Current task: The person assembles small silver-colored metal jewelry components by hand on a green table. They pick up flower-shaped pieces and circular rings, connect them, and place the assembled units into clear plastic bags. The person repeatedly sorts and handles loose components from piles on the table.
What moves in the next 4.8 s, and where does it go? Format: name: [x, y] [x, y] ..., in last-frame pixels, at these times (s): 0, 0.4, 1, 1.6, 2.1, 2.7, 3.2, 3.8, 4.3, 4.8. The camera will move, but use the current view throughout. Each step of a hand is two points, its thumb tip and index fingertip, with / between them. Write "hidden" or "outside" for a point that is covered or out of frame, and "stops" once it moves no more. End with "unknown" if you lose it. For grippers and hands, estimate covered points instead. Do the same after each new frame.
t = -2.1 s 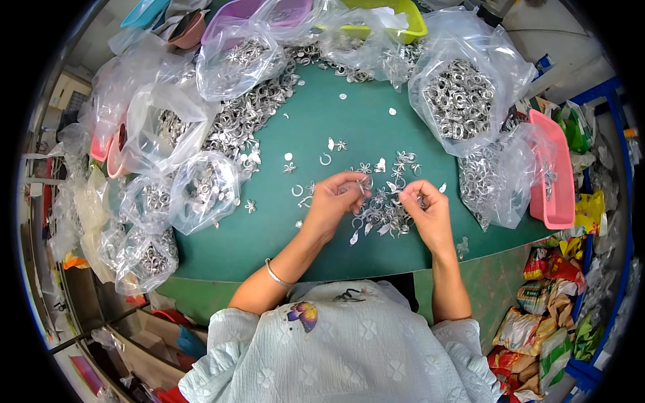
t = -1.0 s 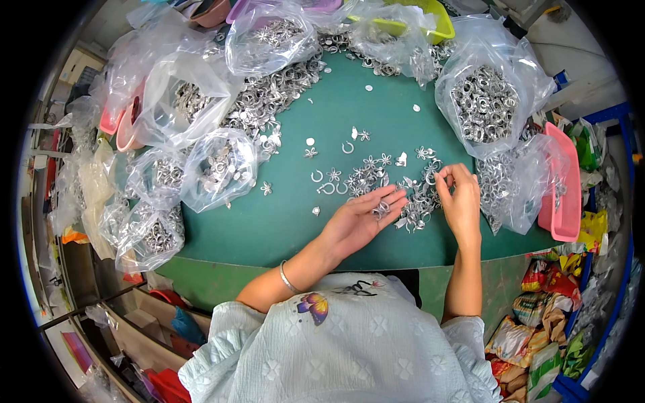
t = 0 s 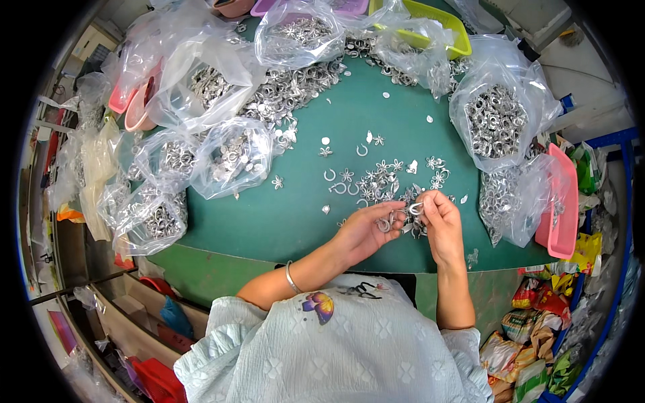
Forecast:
bunch of silver open rings: [385, 223] [379, 238] [372, 238] [370, 236] [362, 229] [352, 221] hidden hidden hidden hidden
few silver rings: [415, 209] [420, 210] [428, 218] [411, 223] [416, 213] [385, 205] [352, 196] [195, 166] hidden hidden
left hand: [389, 206]/[403, 207] [394, 215]/[404, 216] [387, 221]/[398, 219] [380, 212]/[392, 217] [375, 212]/[387, 214] [362, 203]/[372, 201] [319, 211]/[329, 205] [276, 218]/[279, 209] [283, 220]/[282, 210] [286, 219]/[284, 210]
right hand: [425, 198]/[419, 206] [431, 196]/[423, 198] [436, 194]/[423, 187] [414, 225]/[399, 194] [418, 194]/[410, 188] [392, 214]/[397, 204] [357, 185]/[344, 181] [191, 174]/[184, 161] [169, 209]/[149, 201] [184, 215]/[182, 214]

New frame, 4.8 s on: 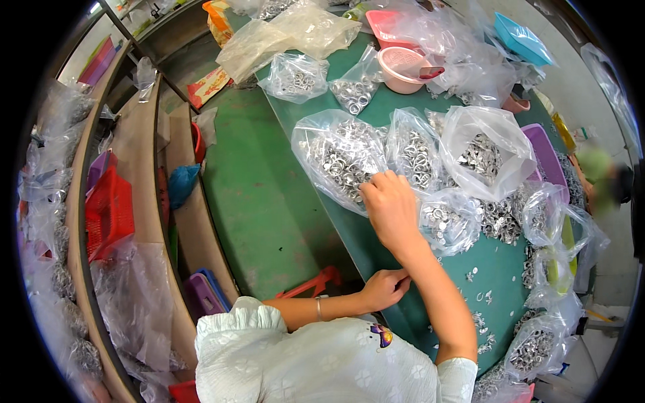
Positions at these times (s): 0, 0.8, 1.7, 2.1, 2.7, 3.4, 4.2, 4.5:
left hand: [407, 282]/[413, 276] [406, 277]/[414, 274] [446, 292]/[463, 284] [434, 310]/[448, 304] [394, 265]/[402, 260] [393, 262]/[399, 257] [447, 290]/[459, 280] [448, 289]/[453, 281]
right hand: [367, 195]/[368, 193] [497, 274]/[499, 268] [460, 310]/[462, 306] [437, 170]/[432, 160] [428, 155]/[423, 148] [378, 182]/[375, 169] [459, 343]/[468, 334] [478, 316]/[485, 313]

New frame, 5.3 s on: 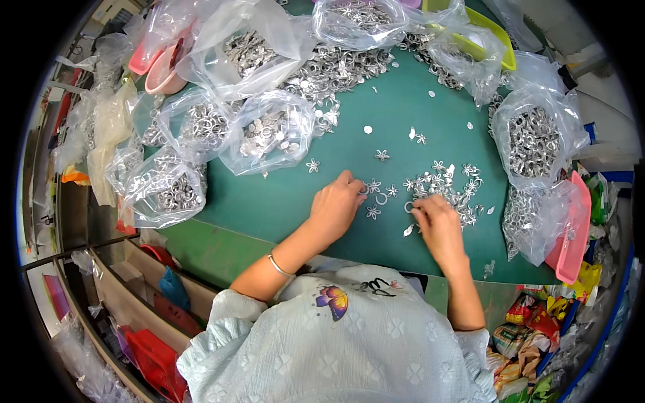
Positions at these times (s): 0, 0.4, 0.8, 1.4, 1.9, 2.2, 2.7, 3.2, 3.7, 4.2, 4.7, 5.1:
bunch of silver open rings: hidden [348, 187] [347, 213] [358, 232] [342, 201] [332, 193] [315, 179] [342, 196] [355, 205] [370, 215] [388, 229] [396, 215]
left hand: [363, 196]/[360, 190] [367, 190]/[363, 187] [369, 207]/[365, 206] [358, 206]/[367, 217] [358, 200]/[354, 189] [358, 183]/[353, 174] [333, 167]/[336, 167] [358, 187]/[366, 186] [381, 172]/[379, 160] [376, 195]/[390, 207] [411, 230]/[407, 220] [408, 221]/[408, 217]
right hand: [417, 210]/[418, 204] [411, 209]/[413, 207] [390, 205]/[392, 198] [380, 232]/[382, 230] [440, 217]/[441, 212] [417, 204]/[419, 197] [354, 181]/[355, 169] outside [448, 210]/[451, 198] [430, 212]/[436, 205] [421, 218]/[427, 215] [451, 220]/[452, 218]

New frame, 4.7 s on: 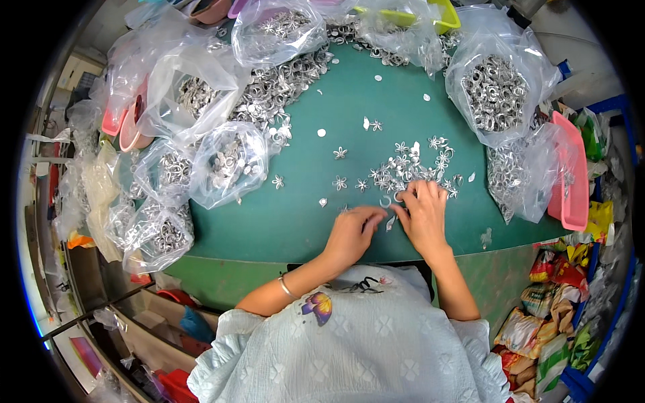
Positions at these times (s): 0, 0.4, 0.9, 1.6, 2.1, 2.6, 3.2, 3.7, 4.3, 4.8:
bunch of silver open rings: [365, 225] [371, 209] [377, 229] [386, 219] [381, 220] [379, 221] stops
handful of silver rings: hidden hidden hidden [447, 196] [468, 207] [460, 203] [476, 217] [480, 220] [445, 219] hidden
left hand: [388, 220]/[383, 211] [385, 212]/[384, 208] [391, 207]/[402, 213] [403, 217]/[409, 216] [399, 218]/[404, 218] [397, 219]/[404, 219] [395, 220]/[402, 221] stops
right hand: [398, 205]/[402, 200] [428, 200]/[427, 197] [431, 179]/[434, 175] [437, 192]/[441, 187] [456, 199]/[460, 186] [454, 199]/[456, 194] [466, 204]/[473, 199] [497, 201]/[486, 213] [438, 216]/[445, 209] [469, 203]/[468, 215]

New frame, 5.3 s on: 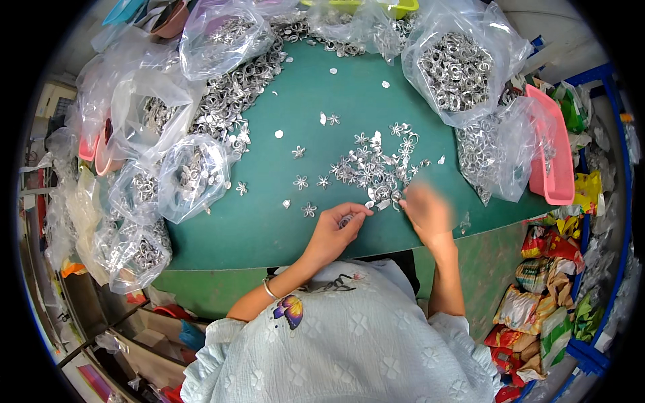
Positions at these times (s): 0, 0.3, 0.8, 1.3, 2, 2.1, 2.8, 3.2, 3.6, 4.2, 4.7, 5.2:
bunch of silver open rings: [346, 220] [346, 219] [359, 212] [352, 214] [350, 215] stops
handful of silver rings: hidden hidden [431, 206] [446, 169] [432, 143] [431, 144] [443, 162] [439, 170] [408, 156] [426, 155] [416, 151] [415, 147]
left hand: [363, 215]/[371, 215] [364, 216]/[371, 215] [378, 208]/[382, 200] [369, 212]/[376, 208] [367, 211]/[374, 207] [367, 211]/[374, 207] [366, 213]/[373, 209] stops
right hand: [408, 198]/[410, 196] [415, 190]/[416, 190] [434, 187]/[426, 180] [429, 161]/[433, 157] [428, 126]/[426, 128] [428, 124]/[426, 124] [444, 142]/[440, 143] [418, 164]/[419, 166] [398, 154]/[400, 147] [427, 138]/[420, 146] [414, 132]/[406, 129] [399, 147]/[399, 146]

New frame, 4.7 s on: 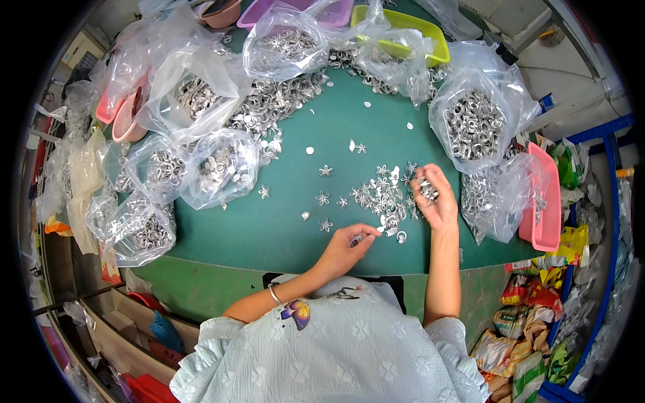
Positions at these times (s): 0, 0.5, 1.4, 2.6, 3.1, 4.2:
bunch of silver open rings: [357, 240] [356, 239] [362, 234] [301, 226] stops
handful of silver rings: [427, 189] [427, 186] [415, 184] [183, 151] [184, 153] hidden
left hand: [373, 238]/[381, 235] [371, 239]/[378, 237] [376, 232]/[381, 229] [309, 220]/[315, 212] [310, 221]/[316, 213] [305, 219]/[304, 209]
right hand: [429, 173]/[422, 169] [414, 183]/[414, 182] [417, 173]/[410, 170] [167, 138]/[167, 143] [181, 158]/[178, 154] [150, 245]/[145, 240]

